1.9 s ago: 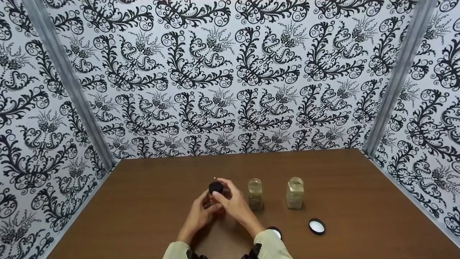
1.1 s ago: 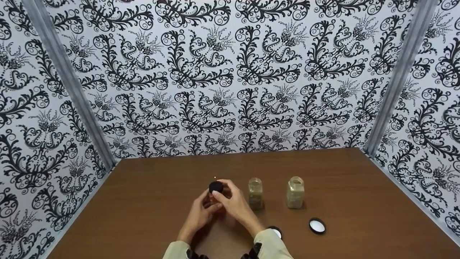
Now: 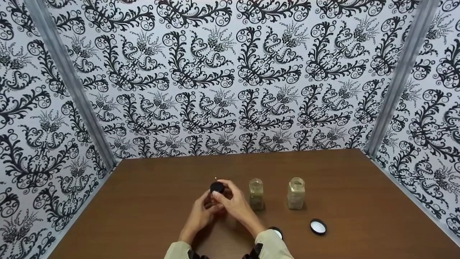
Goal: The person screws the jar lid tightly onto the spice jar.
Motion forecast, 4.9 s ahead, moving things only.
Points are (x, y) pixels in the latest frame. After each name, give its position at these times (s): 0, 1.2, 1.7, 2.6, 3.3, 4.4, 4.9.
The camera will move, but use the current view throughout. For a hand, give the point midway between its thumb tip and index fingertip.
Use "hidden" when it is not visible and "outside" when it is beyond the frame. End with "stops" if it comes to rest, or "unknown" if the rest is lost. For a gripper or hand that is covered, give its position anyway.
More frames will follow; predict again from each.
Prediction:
left hand: (221, 197) (221, 197) (221, 198) (223, 182) (231, 173) (255, 189) (259, 189)
right hand: (216, 189) (217, 189) (217, 187) (236, 170) (258, 173) (270, 221) (268, 239)

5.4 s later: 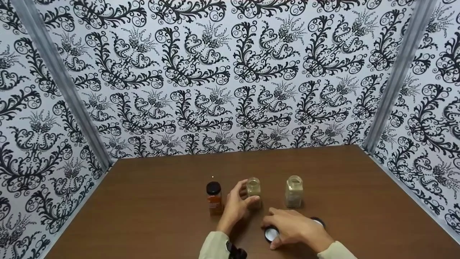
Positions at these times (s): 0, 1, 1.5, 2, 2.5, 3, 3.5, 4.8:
black jar lid: (271, 234) (265, 217) (261, 206) (257, 197) (254, 185) (255, 176) (253, 178) (252, 182)
right hand: (268, 243) (262, 222) (260, 210) (255, 198) (254, 188) (254, 178) (254, 180) (253, 187)

